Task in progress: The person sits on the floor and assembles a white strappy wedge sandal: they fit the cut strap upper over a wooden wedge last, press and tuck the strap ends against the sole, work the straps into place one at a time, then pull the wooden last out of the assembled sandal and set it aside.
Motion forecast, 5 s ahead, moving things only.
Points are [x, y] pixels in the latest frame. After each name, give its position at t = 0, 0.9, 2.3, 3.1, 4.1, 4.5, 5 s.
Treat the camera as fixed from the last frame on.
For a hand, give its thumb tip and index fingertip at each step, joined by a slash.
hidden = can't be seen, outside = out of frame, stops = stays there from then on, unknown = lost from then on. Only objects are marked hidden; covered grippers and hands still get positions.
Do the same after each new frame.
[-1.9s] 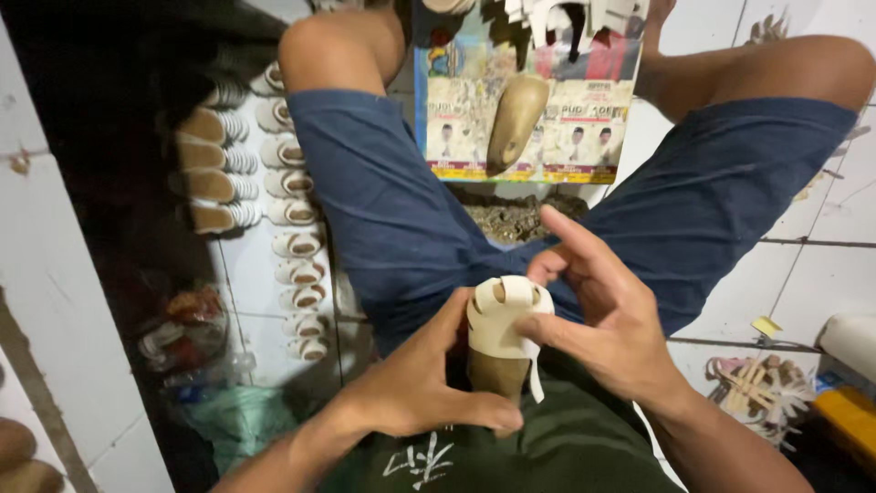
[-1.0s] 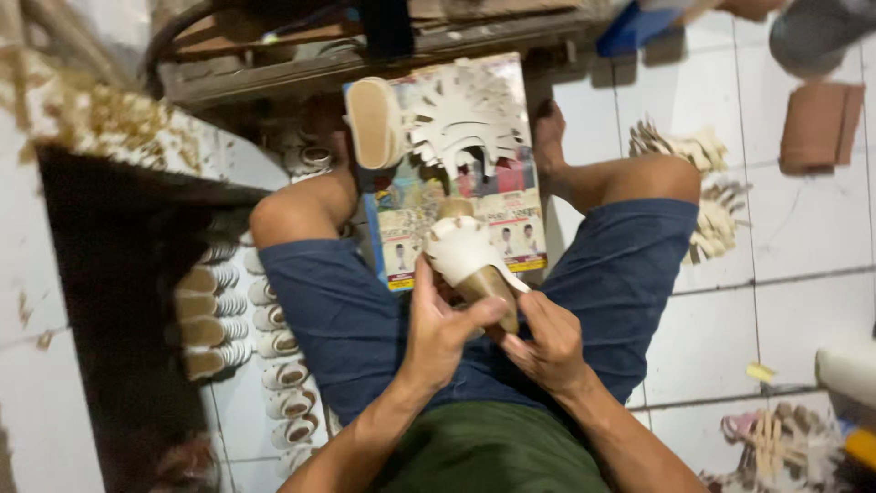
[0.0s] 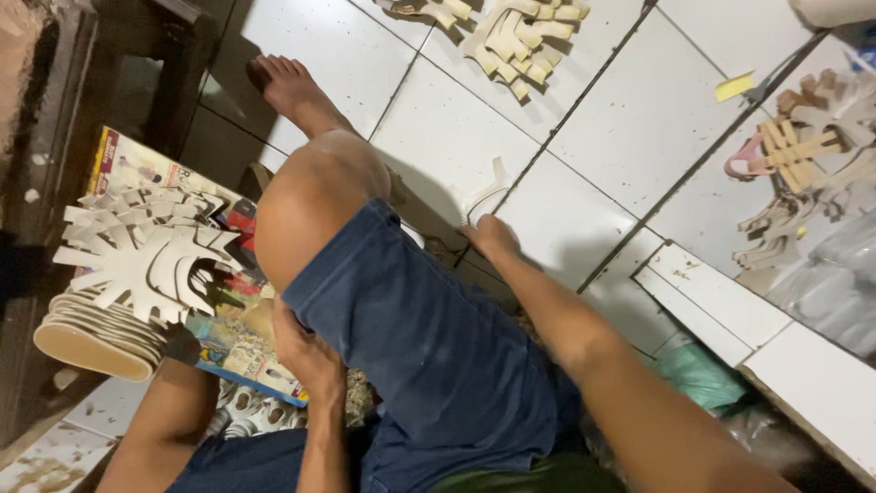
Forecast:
white braided heel strap piece: [482, 196] [499, 178] [303, 441] [225, 473] outside outside outside
left hand: [314, 301]/[281, 279] [323, 300]/[288, 282] [350, 422]/[346, 395] [239, 426]/[290, 402] outside/[230, 466] [270, 490]/[245, 454] [293, 481]/[263, 446]
right hand: [450, 221]/[475, 233] [451, 191]/[438, 189] [358, 353]/[332, 328] [334, 445]/[324, 431] [313, 468]/[305, 463] [311, 462]/[307, 454] [310, 452]/[316, 443]

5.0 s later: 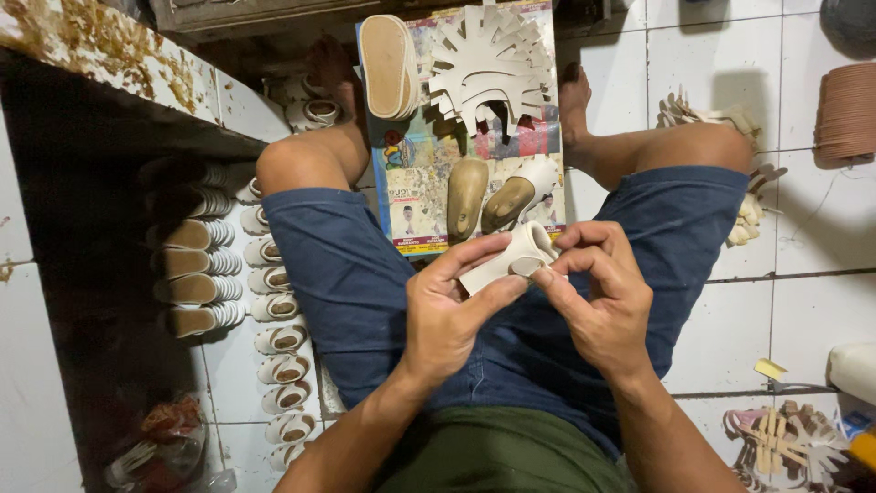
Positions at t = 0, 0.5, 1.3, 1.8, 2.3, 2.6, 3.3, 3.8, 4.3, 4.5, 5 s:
wooden last with white sandal upper: [519, 190] [519, 190] [514, 178] [490, 204] [503, 245] [493, 251] [498, 248] [506, 243] [502, 242] [488, 259] [486, 272]
white braided heel strap piece: [520, 253] [540, 289] [628, 248] [545, 247] [543, 277] [529, 280] [530, 270] [536, 256] [526, 246] [522, 269] [517, 278]
left hand: [509, 280]/[507, 240] [533, 311]/[532, 271] [507, 172]/[504, 153] [479, 197]/[485, 181] [528, 291]/[505, 209] [518, 287]/[493, 215] [523, 279]/[499, 218] [523, 272]/[502, 217] [484, 247]/[488, 218] [509, 293]/[492, 234] [493, 294]/[486, 253]
right hand: [536, 276]/[553, 273] [560, 303]/[539, 276] [624, 282]/[631, 267] [561, 280]/[576, 259] [569, 266]/[577, 227] [571, 277]/[570, 239] [519, 323]/[546, 264] [524, 293]/[559, 255] [533, 270]/[550, 231] [521, 309]/[545, 270] [513, 327]/[537, 279]

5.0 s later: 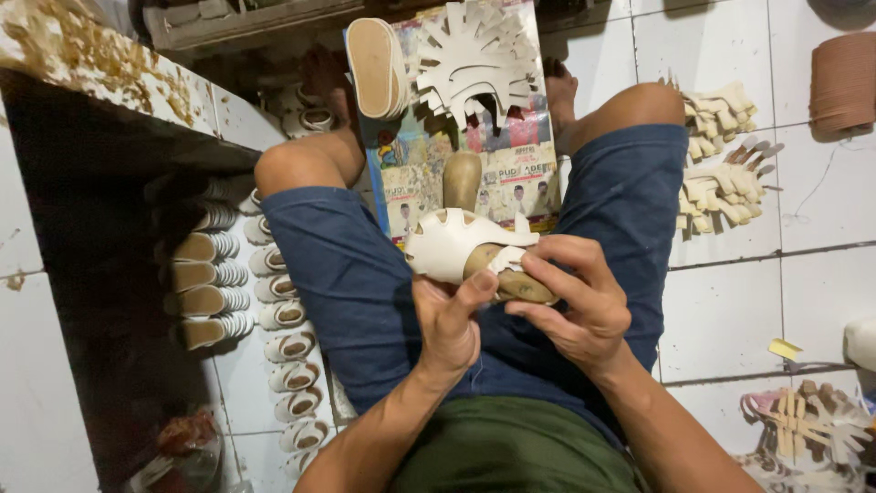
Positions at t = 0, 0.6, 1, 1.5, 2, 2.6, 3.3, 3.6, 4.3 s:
wooden last with white sandal upper: [479, 256] [484, 240] [491, 260] [584, 165] [659, 165] [627, 196] [633, 196] [660, 200] [662, 242]
white braided heel strap piece: [509, 259] [505, 248] [522, 271] [596, 206] [605, 178] [623, 177] [634, 176] [638, 204] [655, 218]
left hand: [486, 276]/[478, 237] [453, 246]/[467, 222] [499, 302]/[487, 233] [576, 224]/[551, 207] [615, 208]/[594, 184] [632, 205]/[619, 186] [633, 201]/[626, 187] [639, 228]/[626, 203] [627, 267]/[643, 231]
right hand: [509, 308]/[528, 258] [522, 277]/[534, 230] [531, 311]/[544, 272] [633, 209]/[606, 194] [674, 226]/[727, 193] [652, 187]/[661, 181] [649, 189]/[672, 183] [651, 214]/[681, 163] [633, 270]/[669, 225]

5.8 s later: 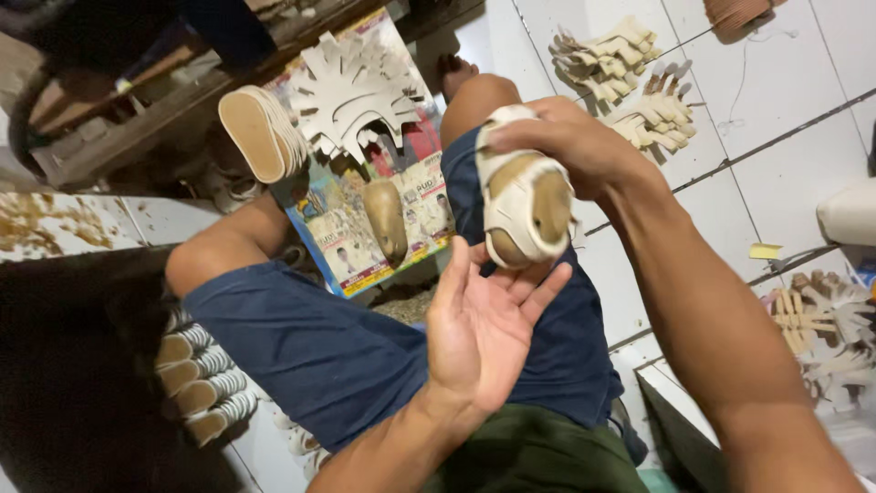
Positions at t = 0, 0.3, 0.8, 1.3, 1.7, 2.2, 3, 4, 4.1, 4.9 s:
wooden last with white sandal upper: [523, 189] [502, 182] [503, 203] [541, 191] [543, 212] [531, 221] [533, 172] [473, 198] [445, 206] [402, 234]
white braided heel strap piece: [520, 226] [499, 200] [501, 224] [498, 220] [521, 225] [525, 237] [498, 190] [490, 244] [465, 240] [405, 240]
left hand: [454, 248]/[503, 242] [433, 227]/[510, 199] [454, 234]/[512, 226] [503, 245]/[483, 222] [515, 241]/[488, 231] [517, 256]/[493, 239] [516, 225]/[469, 212] [460, 238]/[442, 170] [400, 221]/[366, 155] [356, 209]/[402, 194]
right hand: [502, 141]/[496, 151] [467, 128]/[466, 152] [477, 162]/[495, 153] [565, 217]/[537, 115] [522, 184]/[529, 163] [554, 227]/[527, 203] [623, 126]/[618, 82] [483, 242]/[494, 179] [476, 258]/[486, 191] [458, 274]/[445, 259]

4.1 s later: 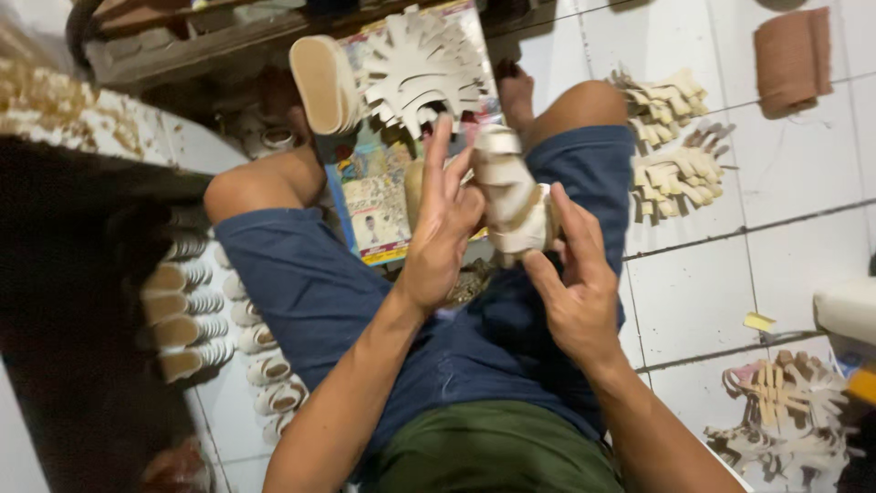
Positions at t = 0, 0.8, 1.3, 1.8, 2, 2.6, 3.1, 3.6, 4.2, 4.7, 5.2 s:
wooden last with white sandal upper: [512, 196] [446, 217] [452, 218] [508, 185] [490, 188] [452, 175] [457, 179] [409, 181] [407, 227] [407, 249] [417, 264]
white braided heel strap piece: [523, 233] [447, 223] [465, 239] [495, 234] [482, 234] [450, 214] [454, 216] [425, 199] [401, 267] [403, 286] [413, 306]
left hand: [470, 198]/[445, 129] [408, 182]/[456, 179] [410, 198]/[418, 171] [488, 252]/[466, 173] [459, 244]/[451, 170] [414, 208]/[418, 153] [426, 205]/[431, 167] [383, 196]/[363, 153] [359, 215]/[394, 180] [355, 233]/[390, 187] [402, 243]/[403, 218]
right hand: [528, 253]/[554, 192] [497, 267]/[486, 250] [474, 279]/[511, 203] [505, 246]/[515, 167] [492, 266]/[502, 170] [476, 196]/[461, 139] [478, 199]/[465, 148] [463, 255]/[461, 199] [462, 290]/[464, 258] [462, 292]/[466, 263] [465, 289]/[459, 281]

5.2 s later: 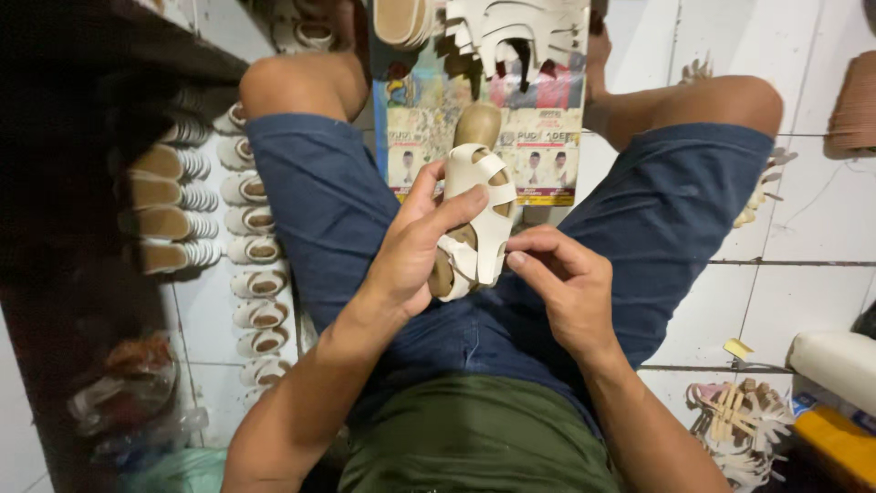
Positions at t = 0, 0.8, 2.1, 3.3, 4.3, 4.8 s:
wooden last with white sandal upper: [475, 219] [471, 299] [468, 317] [470, 323] [474, 345] [475, 252]
white braided heel strap piece: [458, 263] [485, 355] [473, 354] [474, 364] [484, 400] [473, 309]
left hand: [475, 193]/[473, 164] [473, 337]/[499, 247] [477, 303]/[470, 274] [479, 315]/[474, 284] [477, 360]/[490, 296] [458, 266]/[448, 182]
right hand: [515, 259]/[510, 248] [499, 347]/[506, 337] [504, 318]/[499, 325] [500, 334]/[501, 333] [491, 377]/[518, 283] [473, 336]/[482, 244]

